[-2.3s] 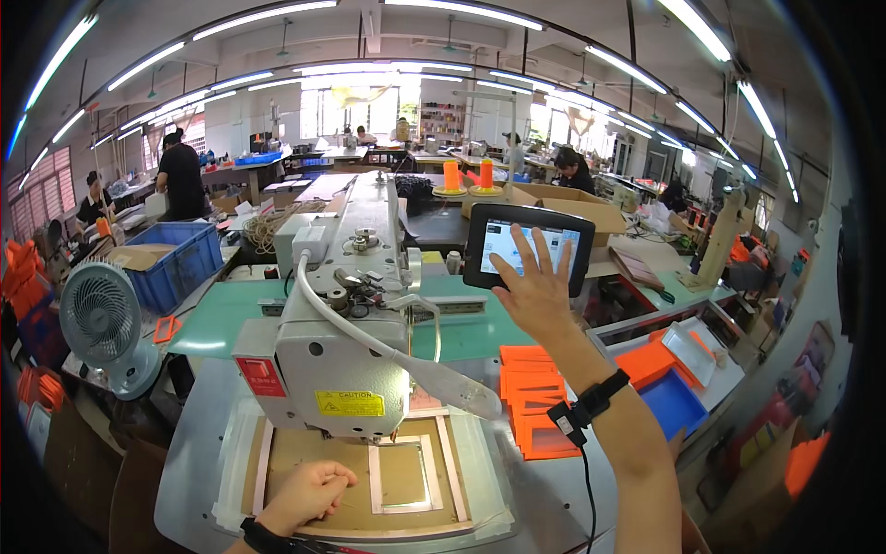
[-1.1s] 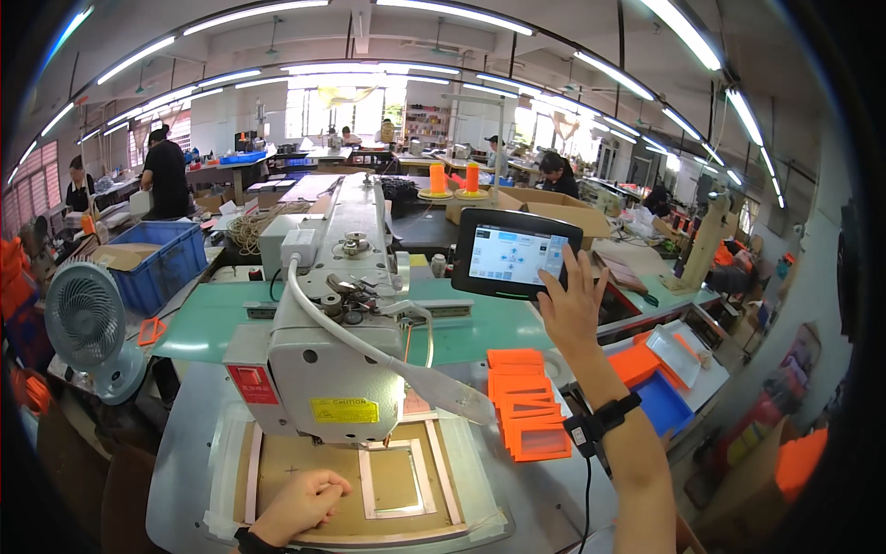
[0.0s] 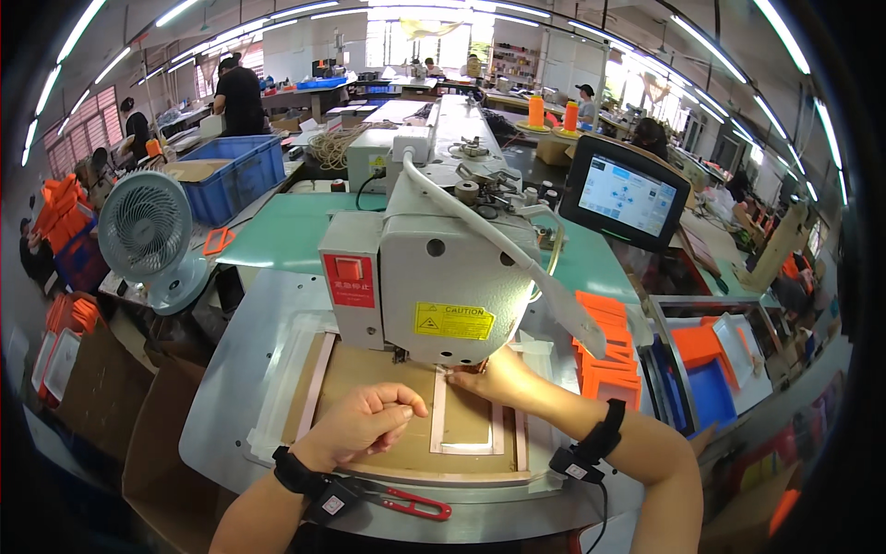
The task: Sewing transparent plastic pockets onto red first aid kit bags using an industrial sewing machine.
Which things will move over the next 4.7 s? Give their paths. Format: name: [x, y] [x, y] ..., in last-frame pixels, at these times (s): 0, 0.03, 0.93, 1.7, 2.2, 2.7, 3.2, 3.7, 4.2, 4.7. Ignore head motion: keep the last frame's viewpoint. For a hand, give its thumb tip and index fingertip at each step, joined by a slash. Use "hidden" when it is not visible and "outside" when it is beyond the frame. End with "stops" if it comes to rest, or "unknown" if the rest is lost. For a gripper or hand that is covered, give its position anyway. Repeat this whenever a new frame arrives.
red thread snips: [406, 503] [406, 503] [395, 507] [512, 186] [521, 193] stops
orange-edged clear pocket: [613, 392] [613, 392] [613, 392] [613, 392] [609, 394] [615, 387] [561, 295] [587, 278] [510, 416] [469, 411]
left hand: [409, 411]/[421, 413] [410, 412]/[422, 414] [340, 346]/[357, 350] [284, 327]/[291, 315] [265, 324]/[260, 298] [307, 342]/[313, 326] [303, 347]/[310, 341] [316, 351]/[325, 342] [416, 448]/[434, 411] [422, 449]/[450, 413]
right hand: [452, 371]/[447, 360] [452, 371]/[447, 360] [443, 521]/[439, 506] [535, 197]/[511, 181] [621, 413]/[635, 387] [637, 383]/[645, 387] [579, 303]/[581, 303] [606, 288]/[604, 293] [544, 418]/[526, 384] [483, 388]/[482, 378]

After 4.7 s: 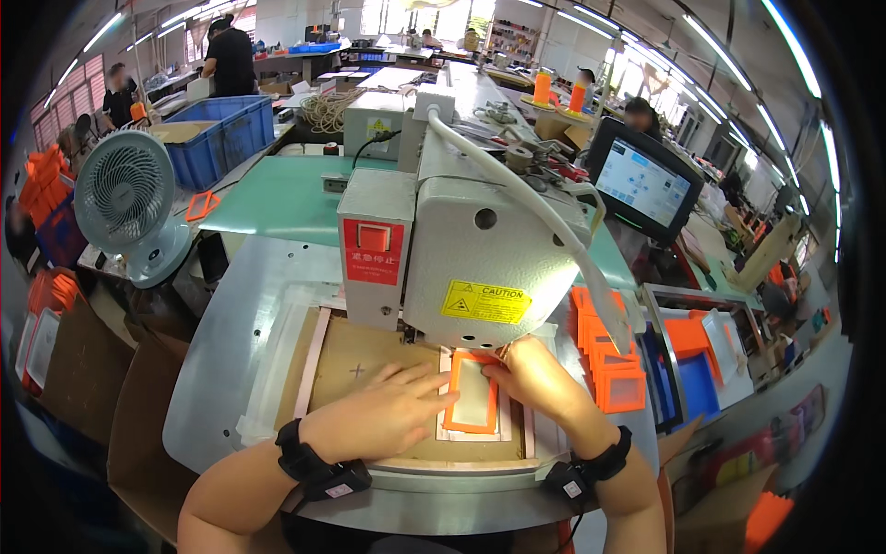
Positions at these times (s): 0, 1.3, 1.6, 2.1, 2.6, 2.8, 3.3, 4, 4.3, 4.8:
orange first aid bag shell with silver lining: [606, 533] [606, 533] [606, 533] [606, 533] [606, 533] [610, 538] [723, 523] [675, 503] [624, 537] [440, 482]
left hand: [423, 433]/[453, 394] [429, 437]/[464, 412] [430, 447]/[471, 430] [422, 436]/[450, 425] [414, 429]/[449, 423] [411, 426]/[449, 419] [403, 422]/[439, 414] outside outside [339, 492]/[354, 467]
right hand: [486, 369]/[485, 358] [496, 417]/[494, 367] [493, 428]/[495, 374] [557, 439]/[568, 379] outside outside outside [643, 547]/[668, 527] [645, 552]/[670, 533] [569, 485]/[596, 465]

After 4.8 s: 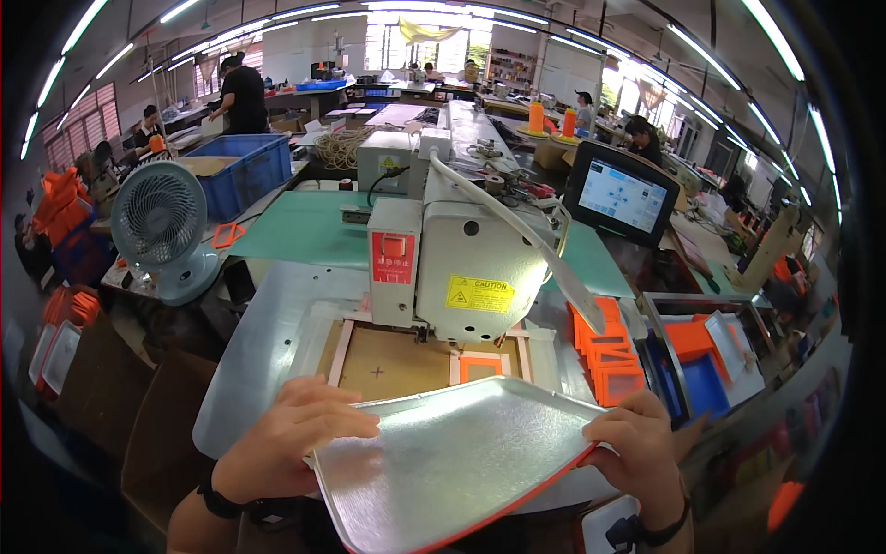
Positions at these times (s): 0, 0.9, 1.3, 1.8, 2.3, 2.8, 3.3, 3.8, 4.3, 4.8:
orange first aid bag shell with silver lining: [450, 457] [435, 381] [431, 387] [431, 389] [436, 388] [430, 391] [416, 390] [405, 393] [416, 394] [418, 396]
left hand: [361, 468]/[375, 440] [341, 411]/[349, 381] [352, 451]/[366, 431] [354, 441]/[362, 433] [400, 431]/[413, 391] [397, 432]/[429, 385] [402, 445]/[432, 392] [386, 467]/[423, 394] [395, 462]/[427, 389] [397, 460]/[428, 390]
right hand: [569, 463]/[591, 440] [511, 425]/[522, 424] [499, 456]/[505, 447] [533, 423]/[527, 397] [528, 427]/[524, 398] [525, 430]/[525, 405] [512, 427]/[512, 368] [513, 392]/[505, 363] [503, 426]/[510, 360] [512, 421]/[512, 359]

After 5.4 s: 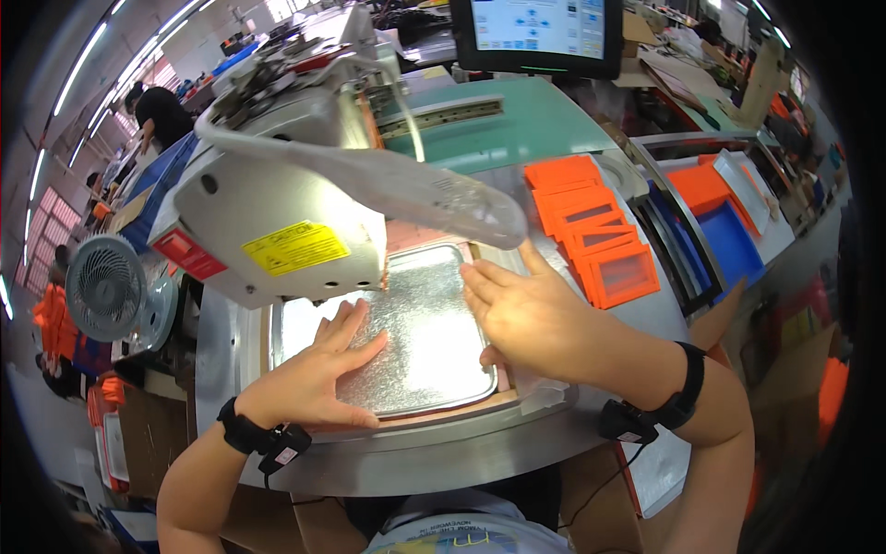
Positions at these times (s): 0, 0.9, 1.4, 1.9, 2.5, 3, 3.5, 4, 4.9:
orange first aid bag shell with silver lining: [388, 337] [381, 338] [387, 332] [380, 341] [373, 346] [377, 350] [341, 353] [341, 328] [381, 321]
left hand: [376, 430]/[384, 338] [374, 424]/[396, 344] [347, 419]/[366, 334] [382, 424]/[398, 348] [383, 423]/[400, 350] [389, 425]/[404, 350] [350, 431]/[365, 360] [339, 397]/[356, 329] [338, 342]/[349, 304]
right hand: [493, 357]/[474, 291] [502, 376]/[474, 288] [462, 377]/[472, 344] [500, 386]/[475, 291] [501, 394]/[477, 296] [506, 394]/[479, 299] [461, 407]/[439, 308] [452, 366]/[445, 292] [470, 316]/[429, 224]

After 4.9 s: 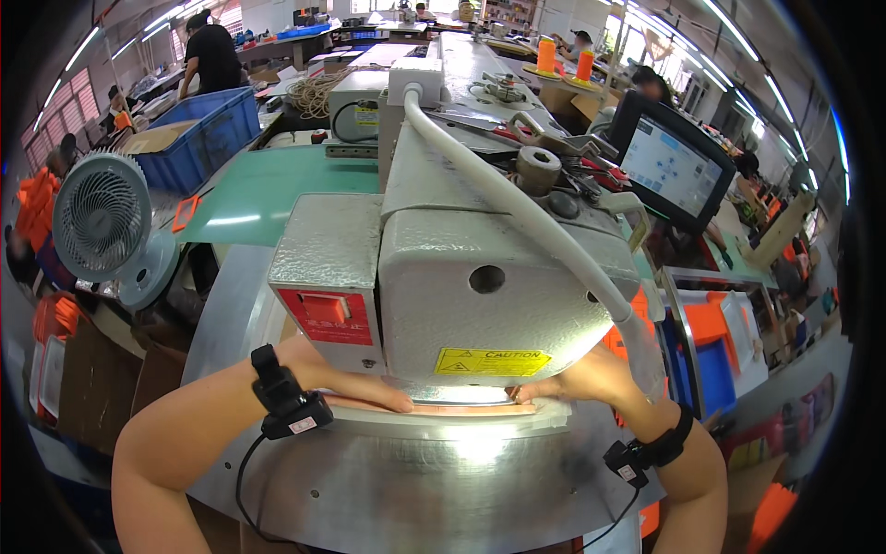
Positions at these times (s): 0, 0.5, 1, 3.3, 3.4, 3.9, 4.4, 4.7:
orange first aid bag shell with silver lining: [440, 393] [447, 388] [425, 404] [179, 361] [223, 360] [214, 362] [154, 407] [154, 408]
left hand: [404, 411]/[408, 365] [417, 408]/[414, 363] [418, 473]/[424, 384] [171, 455]/[184, 411] [190, 442]/[205, 400] [205, 413]/[220, 375] [216, 415]/[260, 386] [216, 421]/[259, 395]
right hand: [520, 407]/[507, 310] [525, 399]/[518, 339] [528, 460]/[539, 384] [451, 459]/[449, 456] [514, 407]/[514, 410] [484, 402]/[493, 405] [461, 456]/[464, 456] [455, 470]/[454, 466]

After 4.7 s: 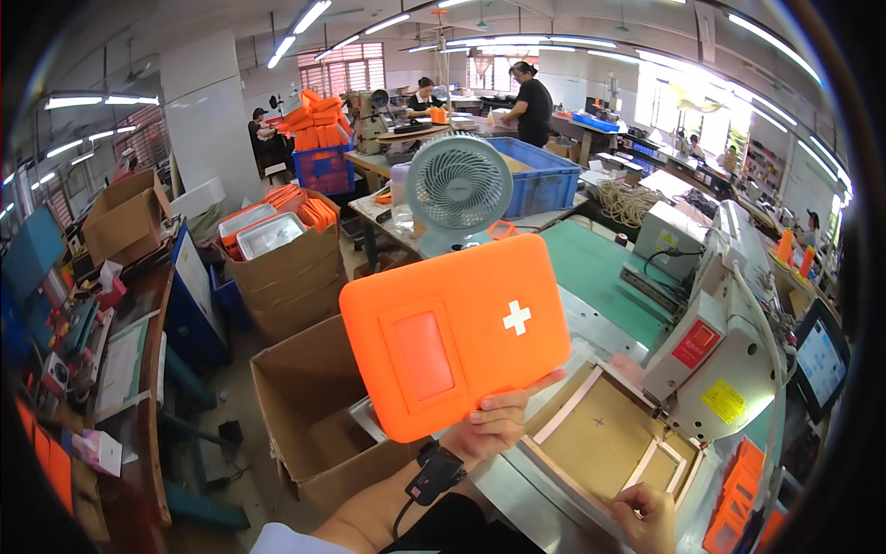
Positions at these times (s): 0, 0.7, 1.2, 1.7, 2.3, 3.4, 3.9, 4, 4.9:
orange-edged clear pocket: [422, 355] [421, 358] [339, 346] hidden hidden hidden hidden hidden hidden
orange first aid bag shell with silver lining: [455, 335] [454, 337] [335, 317] [337, 399] hidden hidden hidden hidden hidden
orange-edged clear pocket: [723, 536] [723, 536] [723, 536] [723, 536] [723, 536] [714, 551] [672, 497] [662, 487] [644, 484]
left hand: [502, 377]/[554, 380] [499, 374]/[554, 379] [373, 331]/[422, 321] [312, 398]/[291, 383] [479, 401]/[509, 384] [582, 453]/[614, 433] [605, 485]/[639, 470] [604, 473]/[638, 457] [608, 493]/[643, 468]
right hand: [616, 504]/[617, 502] [611, 507]/[610, 509] [614, 508]/[614, 508] [619, 504]/[619, 504] [530, 542]/[530, 528] unknown

